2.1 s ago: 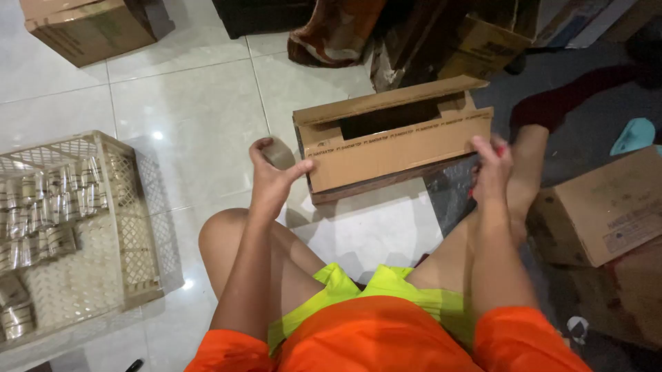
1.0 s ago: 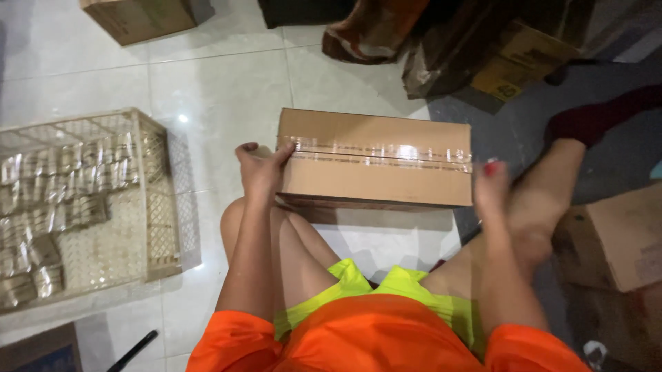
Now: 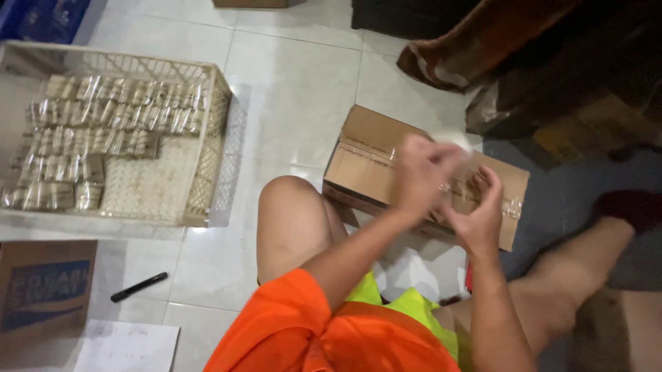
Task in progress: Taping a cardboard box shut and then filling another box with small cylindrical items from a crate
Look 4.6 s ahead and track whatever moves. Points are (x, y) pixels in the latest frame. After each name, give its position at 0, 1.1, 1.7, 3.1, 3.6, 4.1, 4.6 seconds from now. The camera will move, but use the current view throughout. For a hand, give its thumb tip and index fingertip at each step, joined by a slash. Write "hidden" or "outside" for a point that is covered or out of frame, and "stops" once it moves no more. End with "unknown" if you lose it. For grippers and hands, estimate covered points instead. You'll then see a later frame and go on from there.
long brown Mi Boyki cardboard box: (419, 178) (419, 178) (419, 178) (438, 178) (437, 175) (440, 177) (443, 174)
roll of clear packing tape: (455, 170) (463, 182) (462, 181) (464, 183) (461, 180) (551, 187) (576, 227)
left hand: (461, 159)/(455, 155) (317, 127)/(311, 128) (315, 130)/(308, 130) (346, 116)/(341, 111) (401, 212)/(437, 140) stops
right hand: (434, 202)/(483, 167) (478, 191)/(489, 178) (475, 189)/(488, 178) (471, 192)/(487, 179) (463, 194)/(484, 173) (542, 186)/(533, 171) (543, 211)/(561, 218)

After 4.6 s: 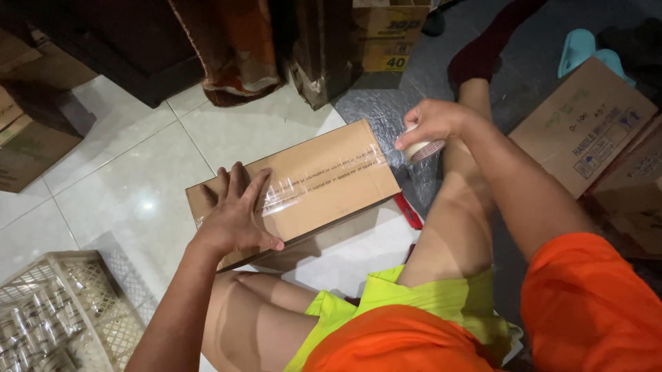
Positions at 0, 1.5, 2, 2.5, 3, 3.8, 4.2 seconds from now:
long brown Mi Boyki cardboard box: (296, 192) (291, 196) (291, 197) (267, 182) (235, 167) stops
roll of clear packing tape: (423, 146) (397, 157) (397, 157) (397, 157) (316, 230) (332, 240) (333, 242)
left hand: (285, 252)/(265, 170) (248, 225)/(169, 205) (210, 211)/(215, 232) (246, 226)/(216, 228) (341, 244)/(299, 228) (326, 229)/(316, 223) (328, 229)/(321, 221)
right hand: (398, 147)/(417, 139) (356, 189)/(366, 157) (343, 190)/(355, 155) (324, 273)/(327, 222) (292, 222)/(276, 189) (294, 216)/(277, 193) (292, 214)/(278, 194)

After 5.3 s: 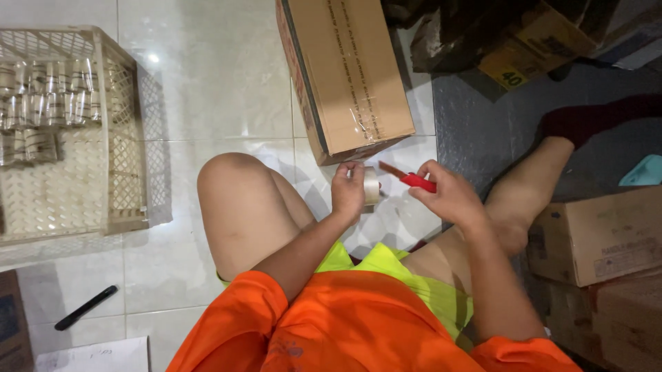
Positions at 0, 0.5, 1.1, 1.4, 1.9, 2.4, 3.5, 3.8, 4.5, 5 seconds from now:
long brown Mi Boyki cardboard box: (344, 70) (344, 70) (344, 70) (344, 70) (341, 61) (313, 101) stops
roll of clear packing tape: (366, 187) (363, 189) (353, 213) (332, 195) (328, 153) (337, 204) (321, 211) (325, 201) stops
red utility knife: (413, 179) (384, 164) (429, 183) (457, 193) stops
left hand: (368, 166)/(369, 166) (354, 168)/(354, 171) (355, 197)/(353, 190) (341, 184)/(339, 172) (352, 152)/(320, 138) (359, 211)/(334, 190) (349, 191)/(338, 189) (345, 177)/(339, 183) stops
right hand: (413, 193)/(420, 180) (386, 167)/(391, 168) (400, 184)/(414, 162) (398, 157)/(408, 141) (371, 154)/(409, 122) (389, 183)/(409, 143) (387, 124)/(393, 124) (387, 125)/(396, 119) (386, 109)/(409, 98) (416, 174)/(439, 159)

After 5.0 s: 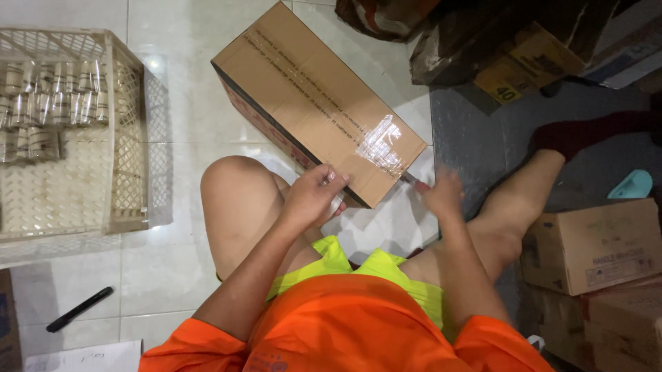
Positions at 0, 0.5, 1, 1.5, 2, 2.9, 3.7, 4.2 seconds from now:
roll of clear packing tape: (331, 202) (333, 201) (331, 200) (322, 210) (324, 217) (345, 231) (406, 234) (408, 235)
red utility knife: (419, 185) (409, 186) (370, 192) (370, 198) (396, 184) (421, 219) (461, 223) (457, 245)
white paper sheet with handwriting: (85, 359) (85, 359) (85, 359) (85, 359) (85, 359) (85, 359) (10, 242) outside
left hand: (349, 179)/(342, 188) (348, 179)/(344, 188) (344, 178)/(340, 188) (338, 187)/(333, 195) (339, 211)/(334, 204) (106, 309)/(85, 301) unknown
right hand: (414, 182)/(436, 168) (410, 202)/(403, 187) (379, 206)/(384, 205) (377, 210)/(384, 210) (393, 206)/(385, 202) (385, 230)/(385, 229) (429, 225)/(430, 231) (426, 238)/(435, 240)

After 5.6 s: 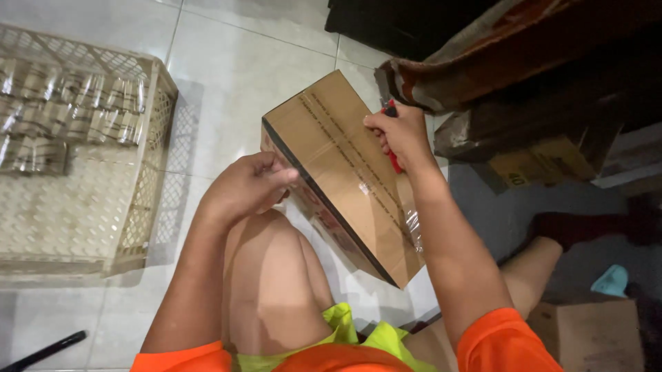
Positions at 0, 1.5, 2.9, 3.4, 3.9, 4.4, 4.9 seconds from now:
roll of clear packing tape: (269, 191) (273, 178) (270, 188) (279, 192) (273, 193) (214, 195) (271, 311)
red utility knife: (392, 136) (354, 118) (335, 180) (350, 157) (346, 159) (346, 161) (337, 284)
left hand: (298, 175)/(283, 183) (293, 157)/(283, 175) (290, 147)/(281, 170) (292, 154)/(283, 174) (295, 159)/(281, 175) (235, 188)/(224, 193) (301, 337)/(287, 323)
right hand: (366, 119)/(375, 124) (315, 144)/(354, 95) (342, 197)/(344, 191) (324, 145)/(323, 134) (312, 154)/(319, 140) (314, 154)/(325, 142) (300, 296)/(287, 248)

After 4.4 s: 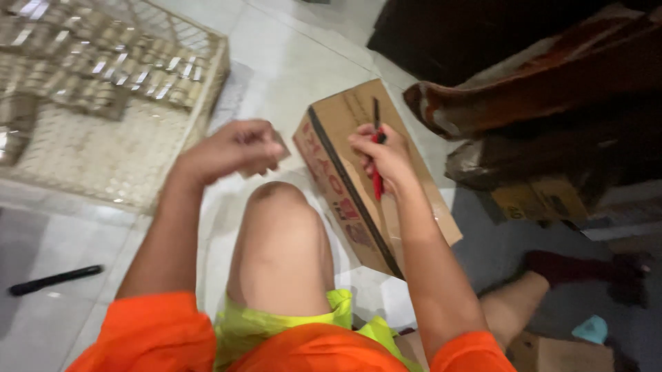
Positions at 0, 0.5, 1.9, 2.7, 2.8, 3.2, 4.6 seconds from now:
long brown Mi Boyki cardboard box: (374, 179) (374, 179) (374, 179) (374, 179) (374, 179) (374, 179) (414, 221)
roll of clear packing tape: (264, 153) (304, 253) (339, 290) (305, 294) (222, 276) (125, 345) hidden
red utility knife: (376, 153) (362, 245) (440, 258) (450, 254) (463, 258) (463, 266) (466, 297)
left hand: (284, 151)/(272, 154) (327, 280)/(315, 267) (356, 331)/(363, 274) (310, 351)/(300, 214) (226, 311)/(234, 222) (161, 320)/(131, 285) (414, 213)/(381, 144)
right hand: (350, 141)/(360, 134) (331, 246)/(323, 207) (392, 271)/(410, 236) (412, 248)/(429, 236) (437, 241)/(451, 236) (444, 248)/(461, 252) (458, 273)/(459, 258)

